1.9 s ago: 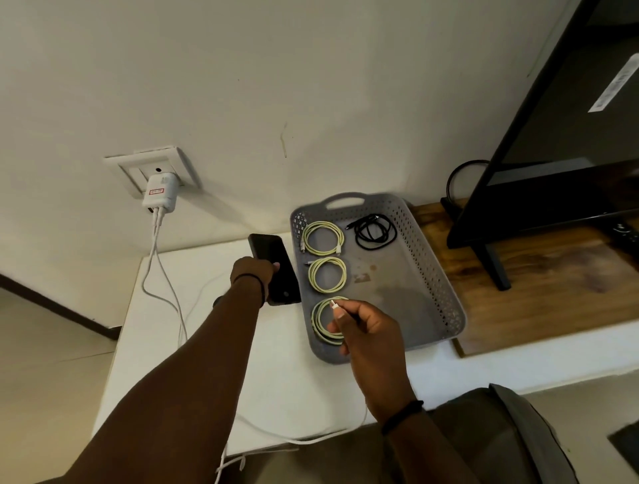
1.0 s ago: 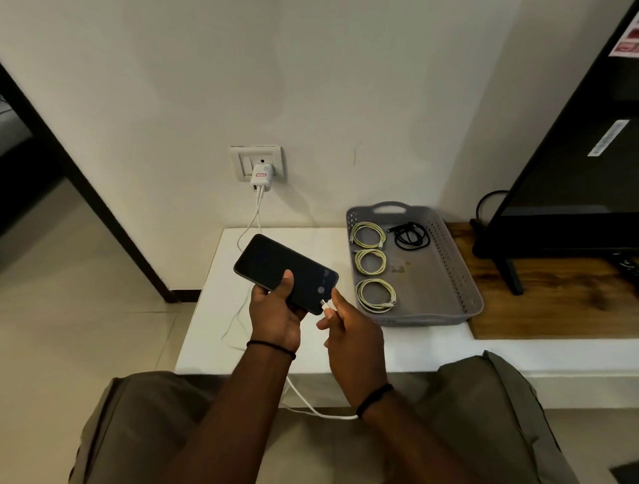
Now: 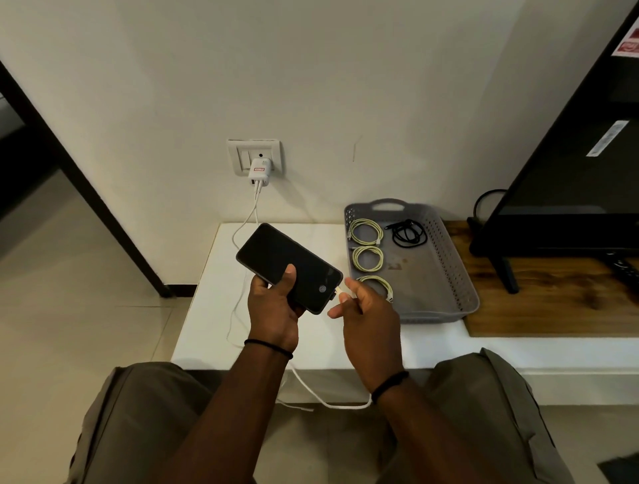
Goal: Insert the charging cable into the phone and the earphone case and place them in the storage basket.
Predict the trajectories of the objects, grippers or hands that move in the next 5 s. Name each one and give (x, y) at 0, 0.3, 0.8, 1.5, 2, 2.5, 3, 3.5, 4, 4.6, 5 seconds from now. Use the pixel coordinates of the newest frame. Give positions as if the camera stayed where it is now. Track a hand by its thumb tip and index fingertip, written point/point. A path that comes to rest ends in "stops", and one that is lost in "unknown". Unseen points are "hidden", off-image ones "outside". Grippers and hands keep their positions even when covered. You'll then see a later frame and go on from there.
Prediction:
black smartphone: (290, 267) (281, 261) (281, 263) (291, 270) (298, 273) (300, 277) (335, 291) (418, 253) (416, 264) stops
white charging cable: (313, 394) (314, 389) (304, 394) (310, 384) (322, 387) (319, 393) (322, 416) (349, 371) (362, 354) (345, 325) (326, 319)
left hand: (292, 269)/(281, 261) (287, 267)/(274, 256) (287, 268)/(273, 258) (291, 271)/(288, 261) (299, 275)/(293, 267) (299, 278)/(297, 268) (331, 286)/(329, 279) (338, 300)/(344, 312) (328, 298)/(335, 307) (316, 291)/(323, 301) (285, 284)/(287, 302)
right hand: (345, 290)/(343, 278) (331, 295)/(334, 277) (328, 303)/(327, 282) (339, 294)/(330, 291) (341, 297)/(337, 304) (336, 304)/(335, 313) (362, 296)/(350, 293) (435, 268)/(427, 265) (432, 278)/(436, 280) (409, 285)/(436, 278) (406, 278)/(433, 276)

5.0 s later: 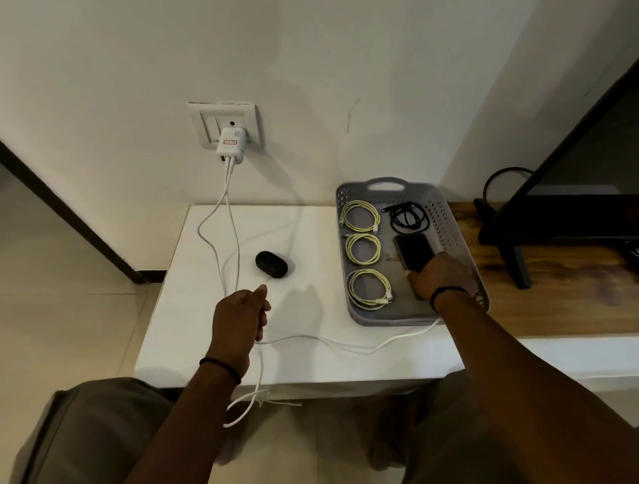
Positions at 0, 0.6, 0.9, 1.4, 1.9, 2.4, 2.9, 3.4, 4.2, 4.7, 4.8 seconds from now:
white charging cable: (315, 338) (227, 468) stops
white charging cable: (220, 279) (220, 279) (228, 425) (261, 375) (266, 313) (238, 271) (248, 307) (280, 351) (199, 364) (286, 344) (285, 342)
left hand: (265, 290)/(267, 312) (269, 356)/(244, 375) (253, 407)/(236, 412) (268, 357)/(250, 379) (233, 300)/(236, 304) (168, 262)/(175, 264) (181, 332)/(208, 312) (264, 345)/(256, 349) (334, 287)/(341, 300) (290, 252)/(282, 267) (285, 245)/(267, 264)
right hand: (406, 273)/(436, 269) (291, 336)/(305, 350) (289, 372)/(301, 389) (275, 391)/(288, 403) (299, 349)/(296, 360) (368, 344)/(387, 355) (476, 262)/(449, 257) (433, 240)/(411, 219) (335, 290)/(332, 277) (367, 260)/(359, 247) (360, 261)/(359, 247)

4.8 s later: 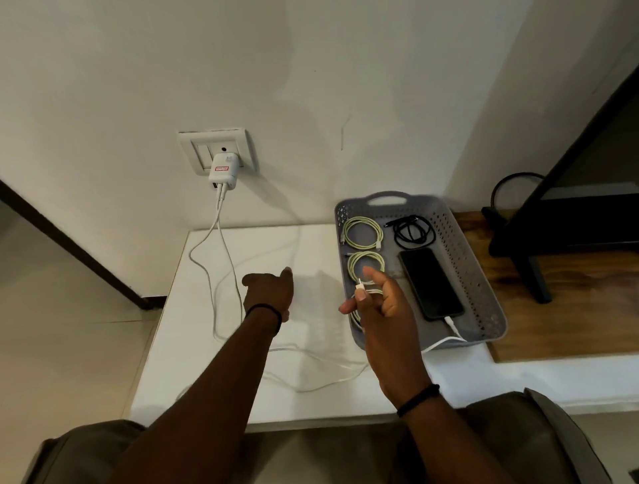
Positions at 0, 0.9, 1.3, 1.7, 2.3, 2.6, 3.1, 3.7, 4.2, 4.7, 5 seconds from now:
black earphone case: (271, 289) (283, 293) (278, 337) (272, 357) (291, 351) (297, 352) (295, 349) (295, 353) (298, 352) (325, 319) (372, 233)
white charging cable: (280, 381) (285, 392) (280, 431) (273, 444) (272, 432) (271, 427) (264, 425) (259, 423) (261, 421) (261, 413) (265, 396)
left hand: (283, 269)/(267, 289) (279, 282)/(292, 281) (267, 335)/(293, 302) (268, 362)/(284, 319) (293, 353)/(297, 319) (297, 353)/(305, 324) (271, 327)/(296, 343) (278, 360)/(293, 341) (282, 354)/(296, 340) (287, 317)/(300, 315) (278, 311)/(291, 313)
right hand: (359, 287)/(357, 271) (349, 314)/(347, 303) (317, 354)/(317, 346) (308, 362)/(304, 354) (321, 358)/(317, 359) (321, 356)/(319, 360) (327, 363)/(321, 359) (335, 360)/(336, 363) (326, 372)/(342, 313) (304, 335)/(343, 287) (345, 235)/(386, 227)

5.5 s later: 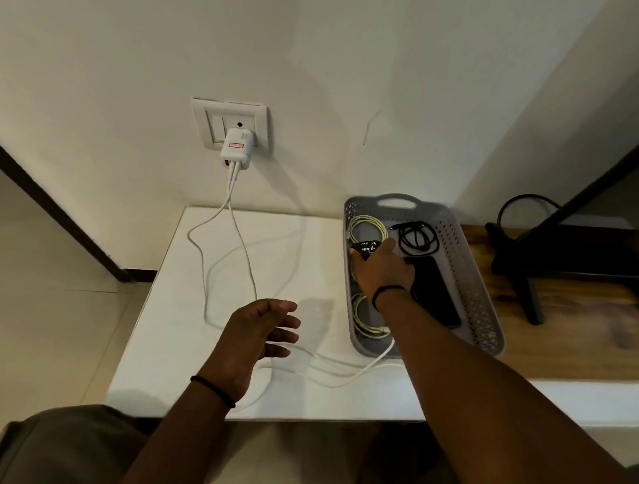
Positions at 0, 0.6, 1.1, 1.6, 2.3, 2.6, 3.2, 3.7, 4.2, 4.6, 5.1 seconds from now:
white charging cable: (272, 371) (279, 372) (235, 381) (235, 381) (200, 318) (200, 317) (198, 318) (202, 323) (205, 322) (206, 323) (257, 399)
left hand: (283, 307)/(295, 308) (288, 314)/(293, 311) (231, 221)/(231, 233) (228, 171)/(226, 183) (232, 170)/(226, 177) (230, 171)/(228, 173) (230, 164)/(233, 175) (232, 177)/(236, 187) (239, 174)/(241, 182) (241, 171)/(242, 179) (212, 134)/(225, 169)
right hand: (353, 249)/(391, 241) (350, 261)/(391, 245) (370, 263)/(374, 263) (315, 242)/(313, 246) (232, 171)/(240, 178) (235, 172)/(241, 175) (235, 163)/(242, 169) (250, 187)/(255, 193) (260, 187)/(264, 194) (271, 188)/(273, 195) (290, 192)/(278, 209)

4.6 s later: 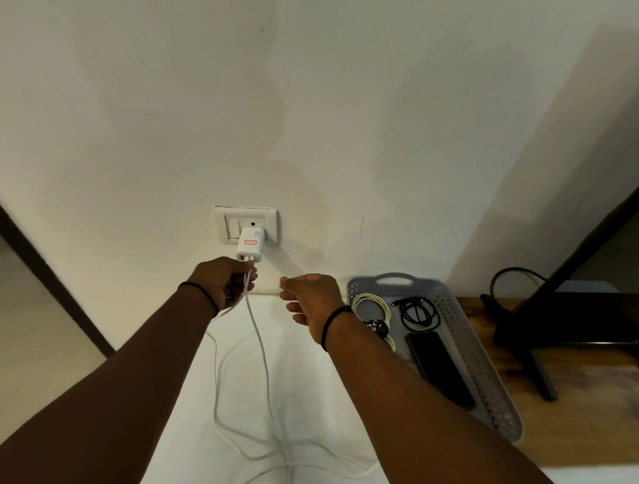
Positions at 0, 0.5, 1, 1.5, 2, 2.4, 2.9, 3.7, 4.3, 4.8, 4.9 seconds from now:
black smartphone: (439, 369) (439, 369) (439, 369) (439, 369) (439, 369) (439, 369) (436, 367) (433, 362) (420, 351) (362, 378) (358, 384)
white charging cable: (295, 442) (295, 442) (295, 442) (295, 442) (295, 442) (295, 442) (306, 439) (306, 440) outside outside outside
white charging cable: (217, 421) outside stops
left hand: (254, 265)/(255, 272) (228, 234)/(238, 263) (232, 225)/(242, 254) (217, 252)/(216, 264) (282, 380)/(287, 393) (279, 395)/(286, 406) (293, 388)/(300, 397) (295, 386)/(302, 395) (343, 383)/(352, 384) (333, 380)/(358, 370) (324, 376)/(349, 364)
right hand: (282, 281)/(285, 288) (299, 283)/(289, 299) (307, 290)/(296, 307) (303, 297)/(292, 314) (395, 382)/(383, 392) (430, 392)/(424, 402) (426, 376)/(459, 364) (425, 382)/(455, 354) (403, 375)/(449, 343) (339, 421)/(406, 358) (334, 418)/(376, 365)

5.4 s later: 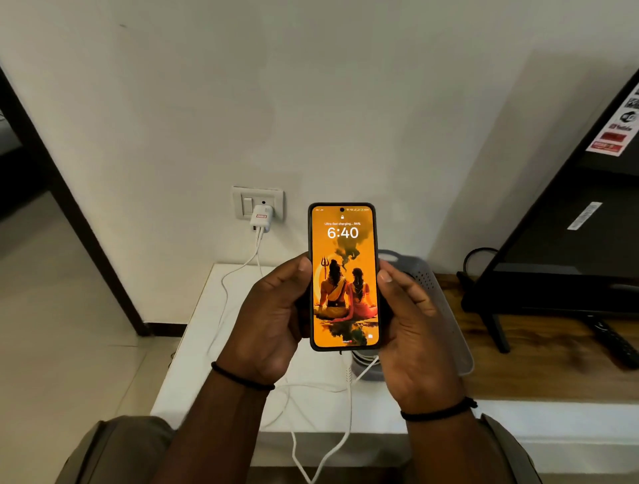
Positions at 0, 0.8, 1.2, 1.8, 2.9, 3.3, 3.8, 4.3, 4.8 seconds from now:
black smartphone: (343, 276) (371, 290) (363, 295) (355, 296) (353, 301) stops
white charging cable: (298, 461) outside outside outside stops
left hand: (307, 265)/(333, 257) (319, 280)/(354, 267) (306, 286)/(342, 272) (304, 291)/(338, 275) (303, 292)/(333, 273) (305, 294)/(333, 276) stops
right hand: (384, 281)/(374, 265) (409, 294)/(378, 263) (405, 300)/(369, 264) (399, 300)/(367, 271) (394, 308)/(365, 274) (391, 305)/(366, 275) stops

